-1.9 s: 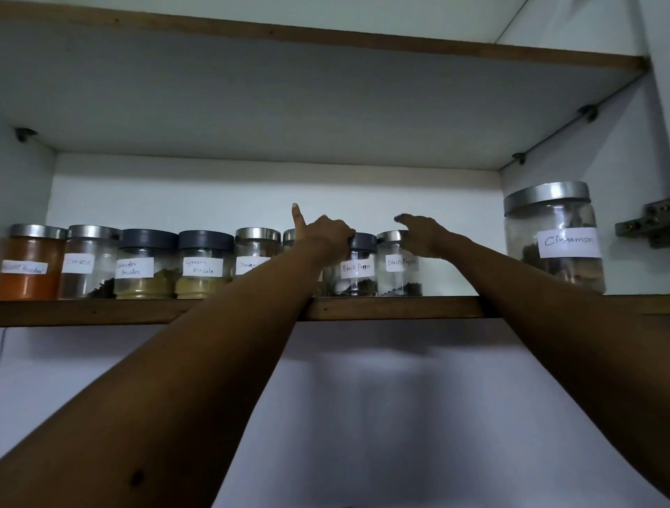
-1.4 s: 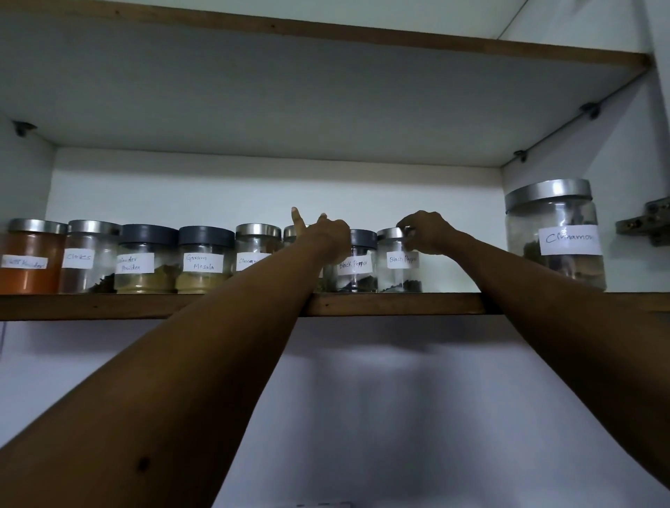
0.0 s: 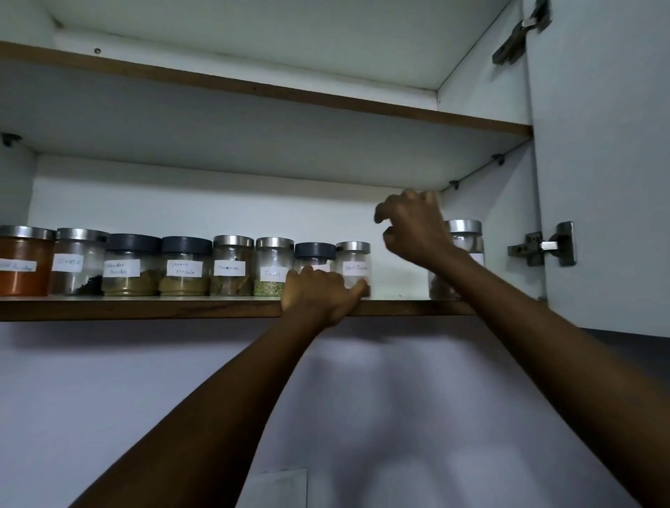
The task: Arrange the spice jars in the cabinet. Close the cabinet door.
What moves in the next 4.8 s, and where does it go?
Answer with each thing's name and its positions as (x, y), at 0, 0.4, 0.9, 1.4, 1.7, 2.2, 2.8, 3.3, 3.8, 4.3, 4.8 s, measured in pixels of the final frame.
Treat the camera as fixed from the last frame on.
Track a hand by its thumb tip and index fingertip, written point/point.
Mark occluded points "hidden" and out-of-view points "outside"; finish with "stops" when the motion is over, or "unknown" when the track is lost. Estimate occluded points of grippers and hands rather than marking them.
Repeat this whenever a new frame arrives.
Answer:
cinnamon jar with silver lid: (464, 251) (464, 251) (443, 262) (412, 267) (400, 269) (391, 271) (390, 271) (381, 269) stops
left hand: (364, 278)/(337, 294) (358, 278)/(337, 298) (356, 274)/(334, 299) (344, 293)/(332, 315) (350, 282)/(334, 311) (352, 283)/(336, 309) (352, 284)/(337, 311) (358, 283)/(343, 296) (355, 377)/(343, 312) (589, 443)/(551, 424) unknown
right hand: (391, 223)/(379, 213) (466, 238)/(461, 213) (470, 245)/(454, 233) (435, 246)/(422, 246) (416, 248)/(407, 250) (402, 249)/(397, 250) (401, 264)/(395, 245) (394, 266)/(383, 265) (409, 354)/(404, 295) (629, 343)/(624, 387) unknown

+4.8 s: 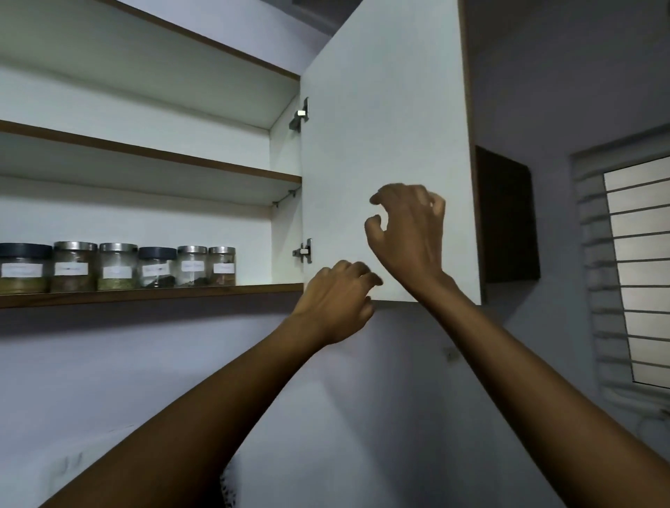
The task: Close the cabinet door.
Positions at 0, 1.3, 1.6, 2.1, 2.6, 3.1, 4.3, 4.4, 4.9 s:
wooden cabinet door with white scuff: (387, 147) (375, 159) (349, 155) (301, 149) (242, 144) (217, 170) (210, 179) (209, 179) (217, 185)
left hand: (373, 289)/(383, 268) (447, 276)/(392, 224) (403, 285)/(359, 221) (316, 291)/(302, 236) (212, 289)/(220, 278) (142, 295)/(143, 267) (96, 298)/(108, 319) stops
right hand: (380, 211)/(374, 195) (397, 209)/(411, 173) (361, 207)/(375, 169) (291, 208)/(306, 166) (198, 223)/(229, 165) (108, 236)/(148, 185) (82, 264)/(105, 224) (82, 264)/(106, 225) (85, 267)/(106, 232)

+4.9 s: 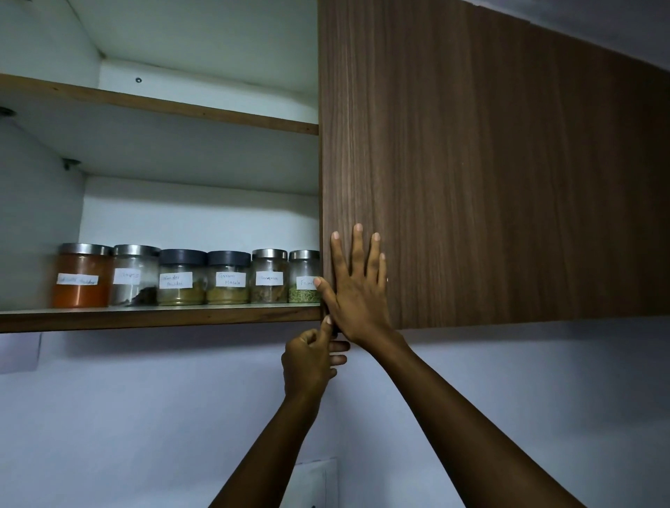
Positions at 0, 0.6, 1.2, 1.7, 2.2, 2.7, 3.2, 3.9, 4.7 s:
wooden cabinet door with white scuff: (429, 173) (445, 158) stops
plain wooden cabinet door: outside outside outside outside outside outside outside (33, 38) (139, 84)
left hand: (326, 317)/(337, 336) (354, 337)/(338, 297) (303, 370)/(314, 318) outside unknown
right hand: (316, 276)/(340, 231) (332, 350)/(353, 303) (338, 362)/(337, 304) outside/(5, 340) unknown

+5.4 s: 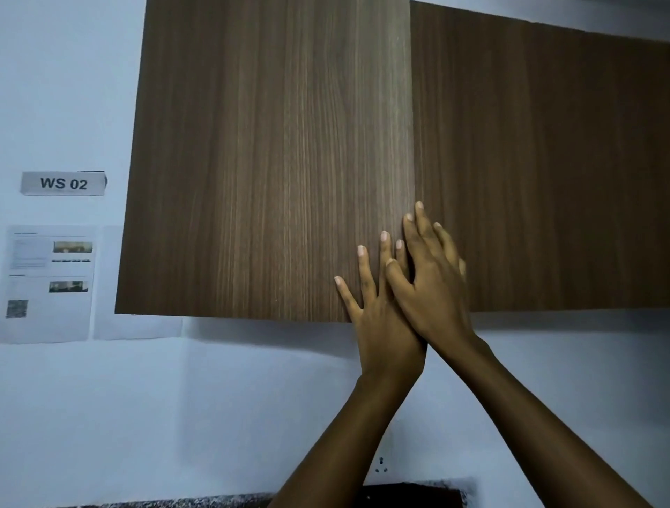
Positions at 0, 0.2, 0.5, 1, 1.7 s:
plain wooden cabinet door: (272, 159) (276, 164) (278, 171) (278, 177) (284, 190)
left hand: (433, 289)/(397, 237) (430, 289)/(397, 242) (422, 292)/(395, 249) (409, 299)/(388, 256) (399, 301)/(383, 264)
right hand: (391, 252)/(406, 207) (390, 255)/(407, 215) (389, 263)/(407, 224) (380, 272)/(402, 237) (379, 283)/(404, 249)

